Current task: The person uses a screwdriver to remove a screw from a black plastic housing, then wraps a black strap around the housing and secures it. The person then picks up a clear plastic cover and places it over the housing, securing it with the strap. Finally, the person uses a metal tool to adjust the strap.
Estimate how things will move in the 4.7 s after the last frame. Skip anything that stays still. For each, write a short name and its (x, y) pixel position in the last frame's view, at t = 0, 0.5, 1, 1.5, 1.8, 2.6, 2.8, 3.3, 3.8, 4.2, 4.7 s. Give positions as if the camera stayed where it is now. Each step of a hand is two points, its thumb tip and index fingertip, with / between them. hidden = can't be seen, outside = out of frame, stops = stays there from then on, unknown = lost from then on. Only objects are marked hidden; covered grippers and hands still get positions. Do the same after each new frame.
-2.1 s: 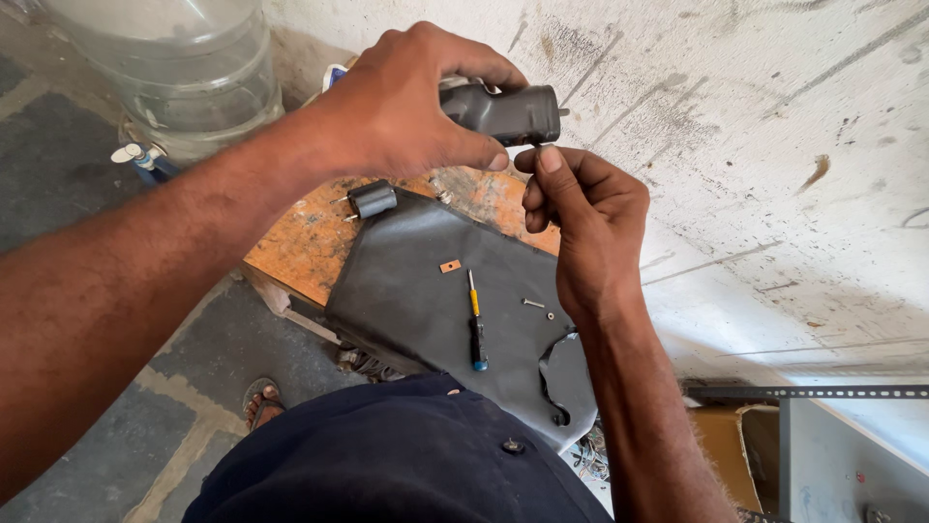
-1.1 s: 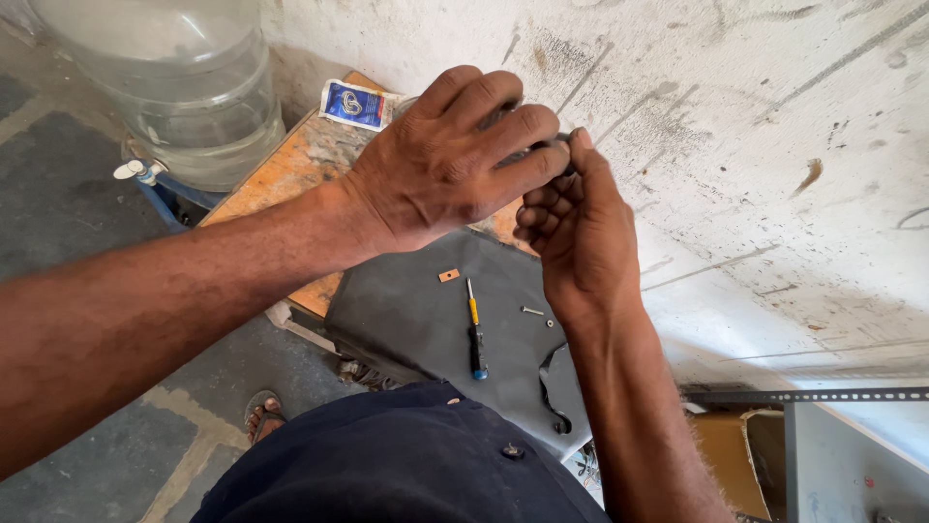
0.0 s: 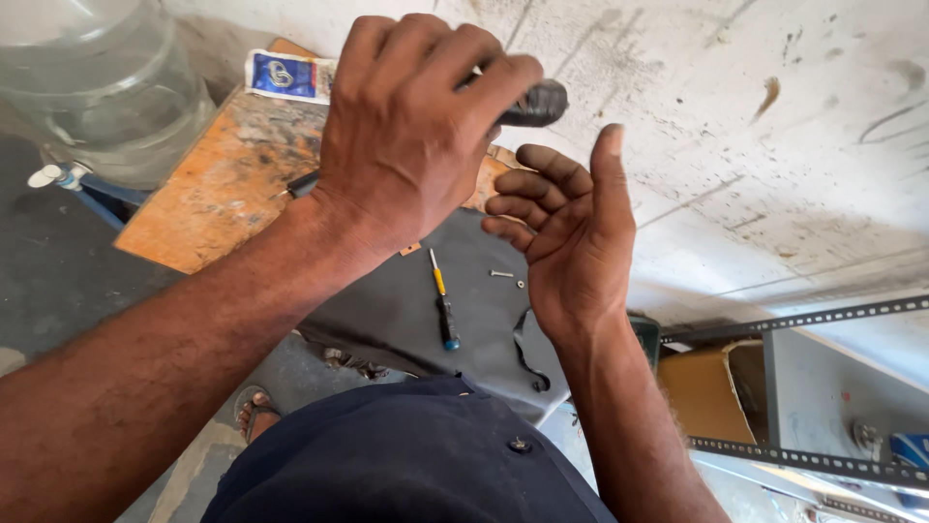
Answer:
black turn-signal housing with clear lens: (515, 105) (594, 167) (480, 316) (446, 308) (458, 308) (493, 292) (523, 270) (579, 246) (576, 230) (586, 228) (568, 208)
strip of black tape: (520, 349) (520, 349) (520, 349) (520, 349) (520, 349) (552, 322) (579, 266) (644, 249) (652, 147) (657, 147) (658, 246)
left hand: (495, 105)/(520, 77) (560, 166)/(599, 126) (528, 284)/(504, 274) (442, 252)/(454, 286) (478, 253)/(471, 273) (528, 253)/(504, 239) (568, 250)/(538, 224) (640, 258)/(620, 213) (646, 203)/(609, 162) (657, 198)/(596, 149) (628, 181)/(586, 157)
right hand: (609, 139)/(525, 159) (617, 186)/(584, 194) (528, 295)/(511, 294) (553, 298)/(547, 300) (560, 280)/(565, 288) (564, 262)/(566, 257) (595, 234)/(593, 224) (639, 185)/(637, 136) (642, 178)/(651, 107) (590, 183)/(653, 109) (633, 147)/(623, 147)

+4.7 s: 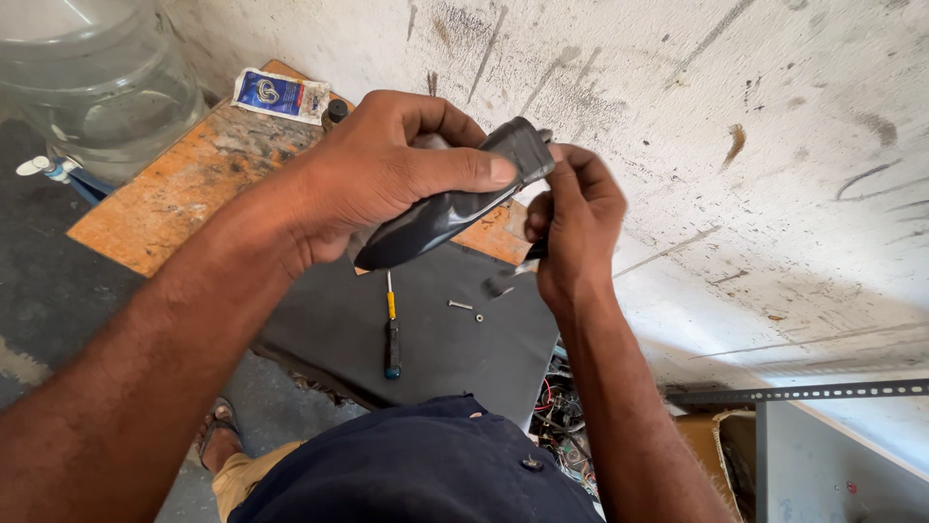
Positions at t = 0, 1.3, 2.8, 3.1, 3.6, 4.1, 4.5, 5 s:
black turn-signal housing with clear lens: (447, 208) (449, 208) (420, 144) (453, 166) (464, 212) (470, 221) (434, 195) (428, 165)
strip of black tape: (534, 253) (503, 278) (517, 249) (534, 250) (544, 197) (536, 206) (507, 225) (525, 221)
left hand: (493, 179)/(480, 159) (490, 194)/(492, 136) (449, 160)/(462, 115) (460, 194)/(471, 165) (446, 226)/(473, 178) (458, 242)/(492, 211) (469, 172)/(479, 161) (473, 141)/(479, 120)
right hand: (548, 156)/(541, 156) (523, 179)/(508, 183) (511, 186)/(483, 205) (522, 171)/(498, 199) (535, 129)/(526, 165) (532, 148)/(517, 155) (591, 153)/(509, 137) (519, 165)/(492, 167)

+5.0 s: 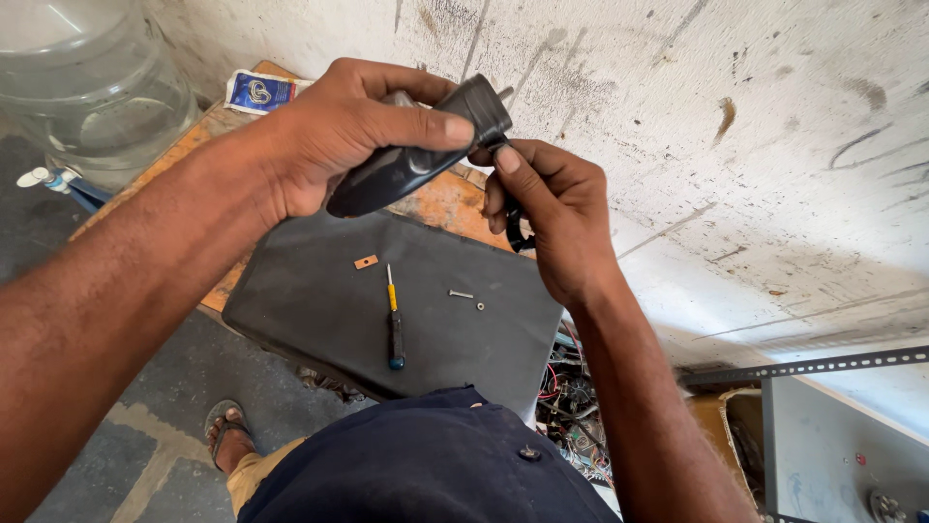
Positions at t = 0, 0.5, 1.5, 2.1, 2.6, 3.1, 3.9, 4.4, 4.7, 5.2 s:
black turn-signal housing with clear lens: (414, 160) (447, 144) (453, 94) (449, 115) (492, 184) (486, 227) (466, 201) (461, 190) (461, 196) (453, 245)
strip of black tape: (512, 211) (537, 187) (524, 160) (511, 180) (530, 173) (515, 222) (552, 190) (546, 165) (540, 154) (521, 183)
left hand: (456, 133)/(463, 112) (503, 157)/(504, 112) (471, 132)/(465, 69) (459, 152)/(460, 103) (471, 205)/(484, 171) (460, 224)/(494, 189) (513, 187)/(526, 146) (506, 168)/(518, 139) (506, 158)/(524, 137) (510, 223)/(506, 210)
right hand: (505, 156)/(479, 159) (531, 156)/(512, 176) (541, 199)/(524, 200) (532, 212)/(516, 219) (547, 159)/(530, 175) (516, 182)/(507, 203) (581, 193)/(541, 139) (556, 182)/(529, 173) (548, 180)/(527, 184) (530, 205)/(506, 220)

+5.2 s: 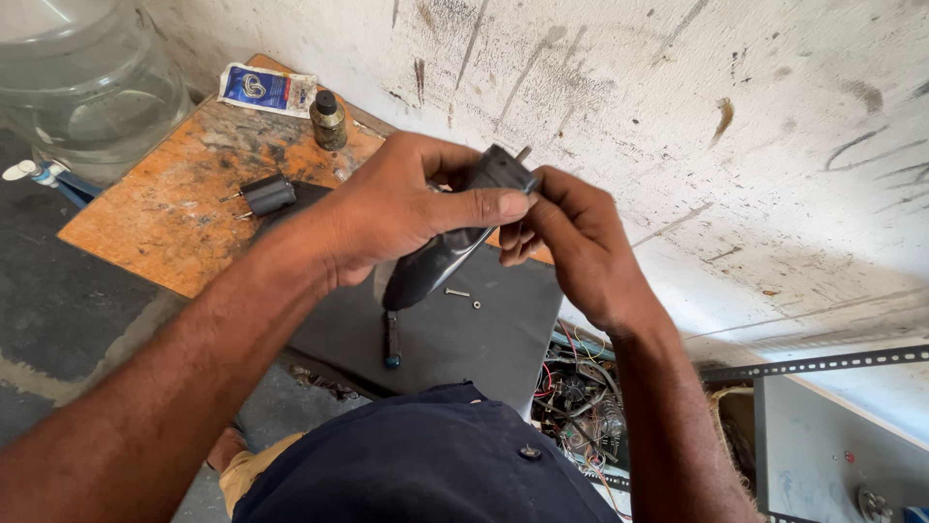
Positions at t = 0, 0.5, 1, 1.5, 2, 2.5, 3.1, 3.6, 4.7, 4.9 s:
black turn-signal housing with clear lens: (450, 240) (425, 330) (302, 208) (418, 267) (442, 305) (451, 291) (516, 228) (570, 223) (565, 210) (562, 208)
strip of black tape: (520, 177) (457, 317) (266, 147) hidden hidden hidden (511, 178) (554, 145) (560, 124) (558, 129)
left hand: (509, 218)/(504, 205) (456, 348)/(441, 315) (320, 182)/(295, 160) (406, 181)/(419, 196) (446, 223)/(453, 246) (456, 216)/(470, 231) (505, 152)/(526, 169) (533, 152)/(551, 167) (558, 128)/(582, 132) (546, 130)/(583, 122)
right hand: (529, 200)/(504, 215) (487, 329)/(486, 353) (522, 300)/(508, 305) (528, 256)/(523, 298) (516, 268)/(495, 286) (555, 267)/(630, 215) (481, 262)/(530, 208) (655, 209)/(515, 226) (508, 251)/(591, 199) (509, 254)/(592, 202)

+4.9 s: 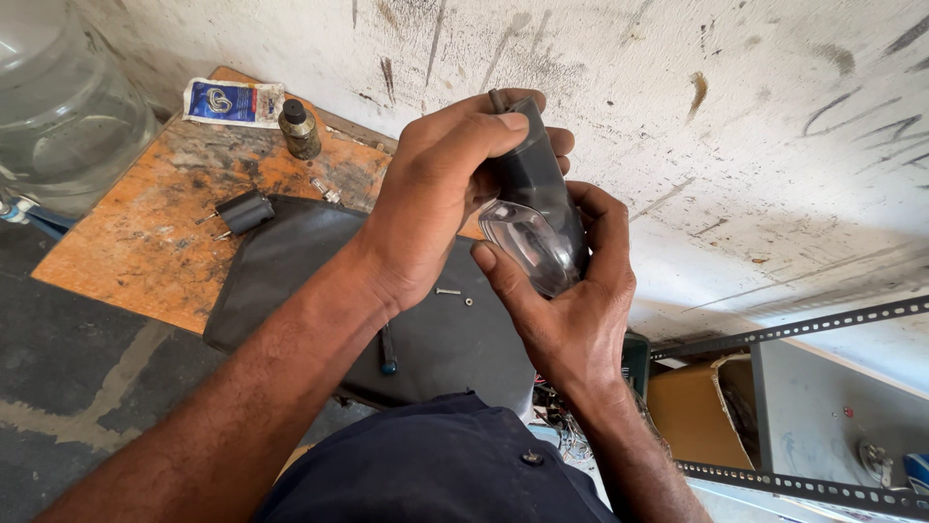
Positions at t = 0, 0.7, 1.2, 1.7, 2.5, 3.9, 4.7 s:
black turn-signal housing with clear lens: (533, 203) (519, 211) (505, 217) (426, 258) (261, 333) (389, 264) (407, 269)
strip of black tape: (520, 122) (508, 129) (489, 142) hidden hidden hidden (380, 188)
left hand: (503, 126)/(544, 113) (507, 146)/(533, 119) (523, 168)/(519, 122) (439, 181)/(446, 188) (236, 243)/(247, 271) (377, 181)/(394, 202) (358, 188)/(407, 201)
right hand: (485, 256)/(565, 193) (470, 261)/(556, 197) (457, 268)/(539, 203) (393, 324)/(456, 238) (248, 411)/(280, 296) (359, 322)/(426, 231) (477, 259)/(380, 301)

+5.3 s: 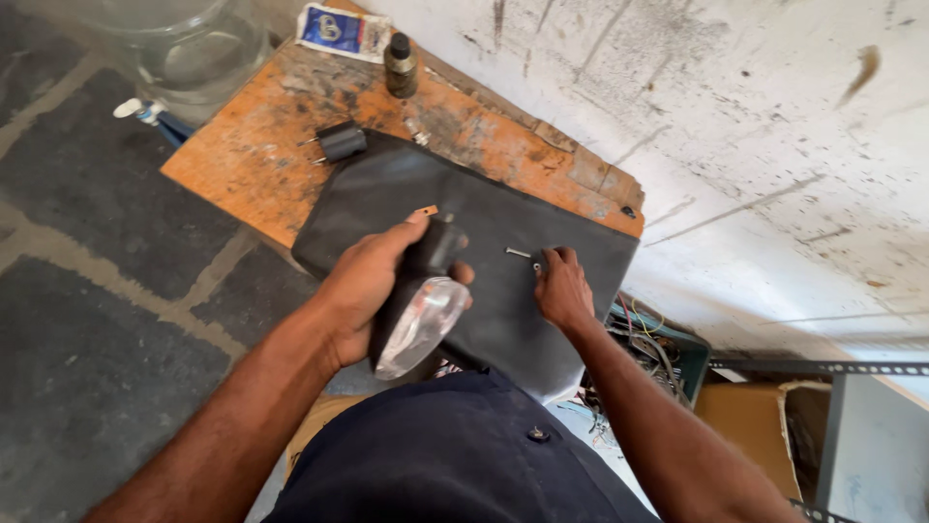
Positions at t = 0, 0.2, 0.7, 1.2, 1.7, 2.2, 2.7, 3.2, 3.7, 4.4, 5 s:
black turn-signal housing with clear lens: (421, 298) (424, 304) (425, 295) (441, 288) (431, 294) (428, 300) (426, 263) (435, 263) (432, 255) (423, 246) (422, 251)
strip of black tape: (443, 240) (457, 240) (484, 250) (510, 254) (504, 262) (504, 271) (508, 233) (523, 235) (525, 230) (512, 214) (511, 222)
small metal nut: (537, 267) (539, 265) (543, 258) (530, 236) (523, 248) (525, 232) (527, 215) (544, 219) (547, 214) (532, 203) hidden
left hand: (417, 216)/(456, 247) (435, 228)/(464, 255) (477, 234)/(479, 254) (507, 242)/(493, 269) (501, 246)/(489, 276) (506, 256)/(482, 284) (508, 218)/(483, 252) (526, 217)/(495, 256) (533, 215)/(500, 243) (510, 204)/(474, 237) (508, 210)/(480, 236)
right hand: (538, 272)/(542, 253) (533, 284)/(530, 266) (546, 253)/(537, 253) (538, 240)/(529, 217) (533, 252)/(527, 233) (529, 231)/(530, 274) (533, 227)/(522, 211) (550, 230)/(547, 206) (589, 181)/(562, 242) (561, 222)/(530, 200) (533, 206)/(522, 224)

